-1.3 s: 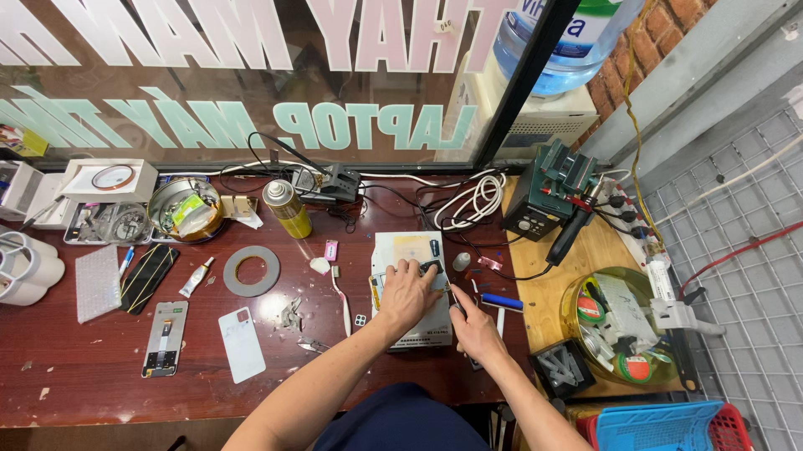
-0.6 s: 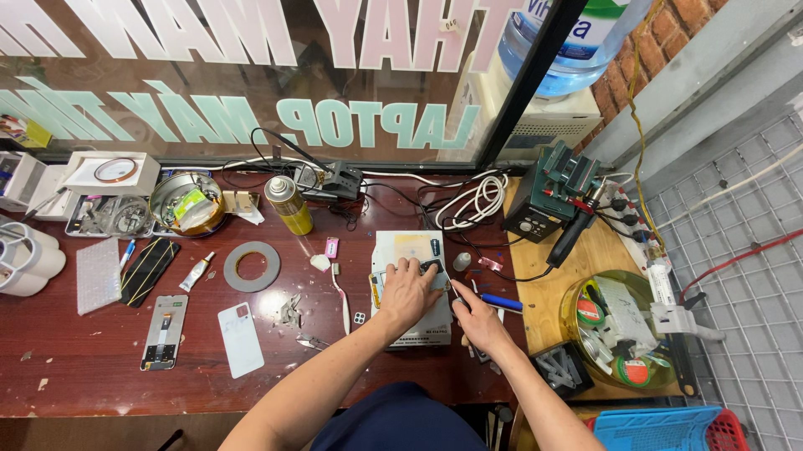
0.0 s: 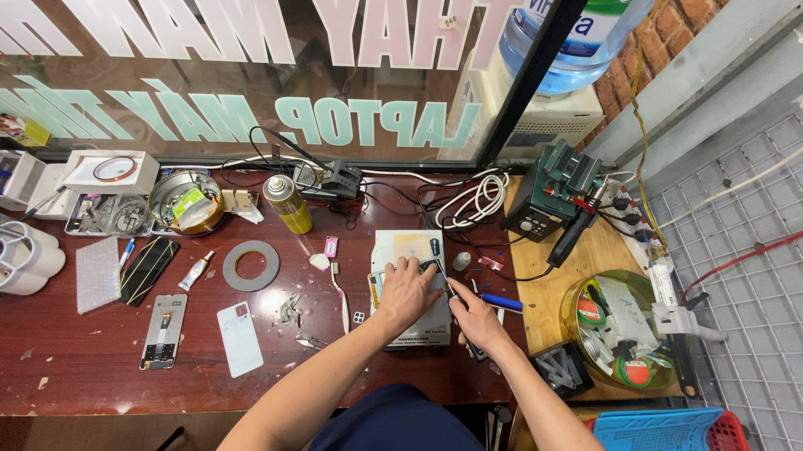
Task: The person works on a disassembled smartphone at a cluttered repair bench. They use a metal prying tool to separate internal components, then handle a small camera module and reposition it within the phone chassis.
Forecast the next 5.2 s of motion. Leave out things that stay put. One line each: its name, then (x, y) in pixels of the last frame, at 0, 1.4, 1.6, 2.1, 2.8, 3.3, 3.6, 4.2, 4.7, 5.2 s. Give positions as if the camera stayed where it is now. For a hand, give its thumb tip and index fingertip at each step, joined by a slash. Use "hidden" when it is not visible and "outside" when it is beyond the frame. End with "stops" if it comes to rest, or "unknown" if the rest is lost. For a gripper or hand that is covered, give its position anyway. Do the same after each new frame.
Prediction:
black-handled tool with metal shaft: (459, 306) (466, 303) (466, 303) (464, 306) (485, 329) (478, 324) (461, 320) (441, 338) (409, 359) (394, 356)
left hand: (438, 295)/(432, 267) (437, 296)/(432, 268) (437, 295)/(432, 267) (437, 295)/(432, 266) (442, 291)/(449, 278) (404, 298)/(401, 294) (384, 294)/(380, 292) (287, 236)/(286, 234) (327, 296)/(326, 267) (378, 310)/(371, 269)
right hand: (454, 305)/(450, 282) (456, 298)/(451, 275) (459, 301)/(454, 279) (458, 303)/(454, 279) (470, 313)/(457, 291) (465, 319)/(442, 305) (442, 318)/(421, 300) (425, 339)/(412, 314) (394, 354)/(397, 323) (383, 356)/(386, 322)

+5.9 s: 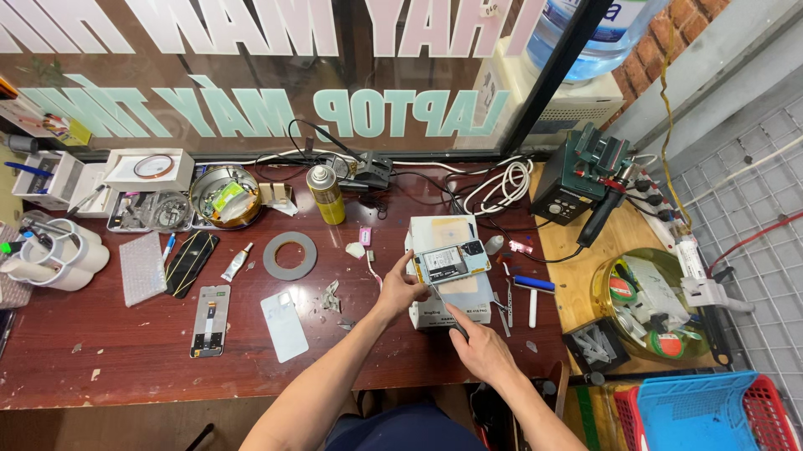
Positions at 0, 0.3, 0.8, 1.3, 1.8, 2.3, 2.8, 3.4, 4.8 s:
left hand: (425, 289)/(410, 251) (425, 288)/(411, 250) (425, 290)/(410, 251) (427, 290)/(410, 250) (426, 289)/(410, 250) (426, 290)/(410, 250) (427, 290)/(410, 251) (420, 291)/(408, 251) (426, 291)/(426, 276)
right hand: (453, 332)/(449, 302) (452, 332)/(449, 303) (449, 333)/(445, 304) (449, 334)/(448, 304) (445, 332)/(443, 302) (448, 328)/(446, 300) (444, 324)/(441, 296) (442, 334)/(440, 305) (454, 321)/(458, 288)

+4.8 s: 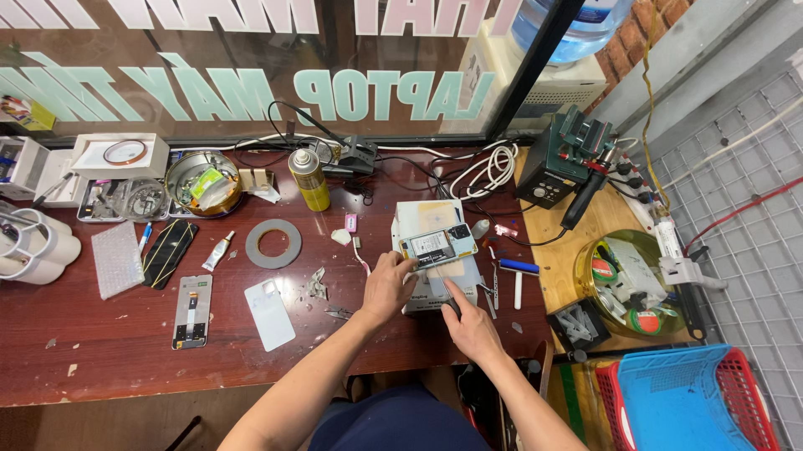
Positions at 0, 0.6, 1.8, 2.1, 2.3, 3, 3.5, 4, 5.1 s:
black-handled tool with metal shaft: (454, 307) (456, 305) (479, 291) (485, 286) (498, 268) (531, 250) (540, 251) stops
left hand: (414, 277)/(414, 262) (421, 254)/(418, 255) (354, 268)/(351, 243) (431, 266)/(432, 241) (459, 267)/(459, 235) (463, 265)/(461, 240) (464, 258)/(466, 233) (394, 261)/(392, 256) (419, 270)/(397, 236)
right hand: (443, 305)/(446, 273) (448, 306)/(449, 278) (471, 296)/(477, 272) (478, 290)/(480, 266) (490, 275)/(490, 252) (520, 257)/(530, 243) (536, 259)/(542, 242) (520, 250)/(528, 234) (457, 234)/(454, 226)

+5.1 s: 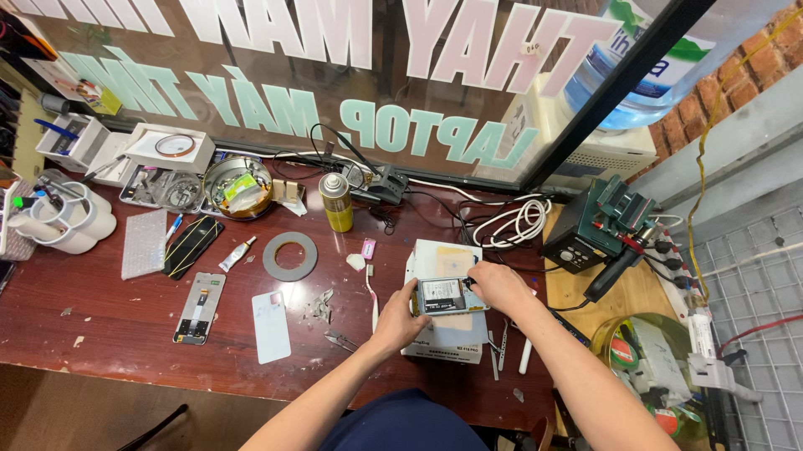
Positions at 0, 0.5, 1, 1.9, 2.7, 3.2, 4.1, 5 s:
silver four-hole camera lens plate: (391, 323) (391, 323) (391, 323) (392, 322) (389, 318) (401, 291) (416, 297) hidden
left hand: (428, 319)/(412, 279) (429, 319)/(415, 280) (358, 281)/(355, 272) (380, 323)/(386, 318) (384, 322)/(387, 316) (392, 284)/(397, 285) (382, 272)/(423, 285) (428, 298)/(432, 304)
right hand: (474, 289)/(473, 279) (478, 291)/(469, 280) (477, 283)/(468, 274) (481, 292)/(477, 277) (473, 294)/(467, 279) (464, 281)/(466, 270) (469, 274)/(466, 266) (508, 340)/(508, 335)

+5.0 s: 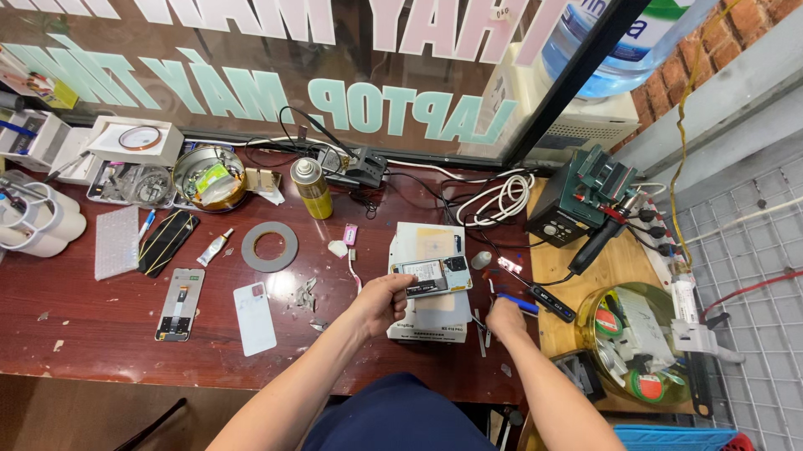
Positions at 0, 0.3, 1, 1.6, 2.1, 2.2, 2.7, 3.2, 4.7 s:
metal tweezers: (489, 323) (493, 308) (454, 274) (442, 273) (448, 273) (450, 273) (476, 274) (481, 278) (439, 276)
black square camera cover: (457, 263) (457, 263) (457, 263) (457, 263) (454, 262) (454, 262) (468, 263) (473, 265) (410, 272)
left hand: (408, 278)/(412, 285) (403, 281)/(405, 287) (428, 297)/(423, 275) (427, 298)/(423, 275) (426, 293)/(422, 276) (427, 281)/(426, 277) (441, 274)/(444, 277) (441, 277)/(442, 280) (415, 275)/(422, 253)
right hand: (492, 315)/(493, 311) (490, 318)/(498, 313) (453, 281)/(457, 270) (448, 282)/(452, 276) (451, 281)/(455, 272) (454, 280)/(457, 270) (478, 276)/(479, 266) (483, 279)/(479, 274) (424, 287)/(427, 271)

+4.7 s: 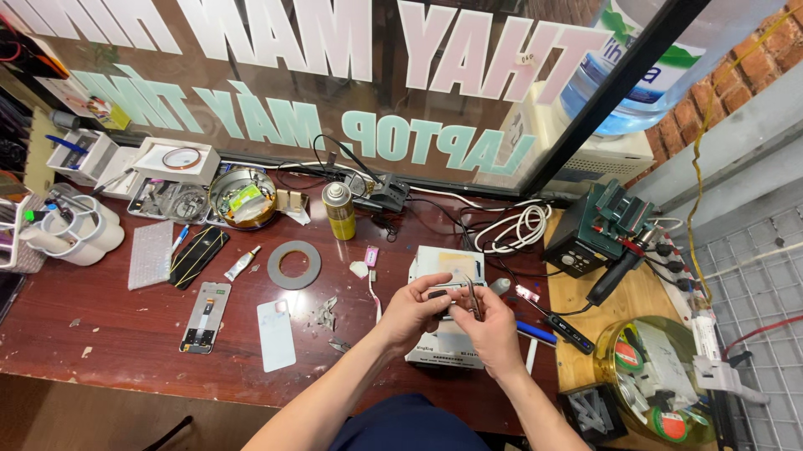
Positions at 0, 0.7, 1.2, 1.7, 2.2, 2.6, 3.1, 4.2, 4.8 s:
metal tweezers: (473, 298) (475, 289) (453, 292) (431, 306) (448, 328) (446, 329) (500, 325) (493, 319) (492, 315)
silver four-hole camera lens plate: hidden (424, 322) (410, 329) (317, 313) (319, 299) (321, 288) (323, 275) stops
black square camera cover: (439, 294) (442, 300) (430, 308) (327, 298) (329, 280) hidden hidden hidden hidden
left hand: (447, 297)/(452, 276) (423, 294)/(435, 298) (421, 306)/(426, 305) (320, 298)/(320, 293) (310, 284)/(315, 280) (319, 269)/(325, 259) (335, 288)/(331, 297) (442, 321)/(435, 285) (437, 314)/(425, 276)
right hand: (454, 309)/(456, 294) (453, 308)/(458, 293) (433, 304)/(436, 303) (419, 317)/(418, 312) (436, 338)/(434, 331) (436, 339)/(433, 331) (489, 335)/(486, 336) (493, 315)/(489, 300) (493, 313)/(489, 299)

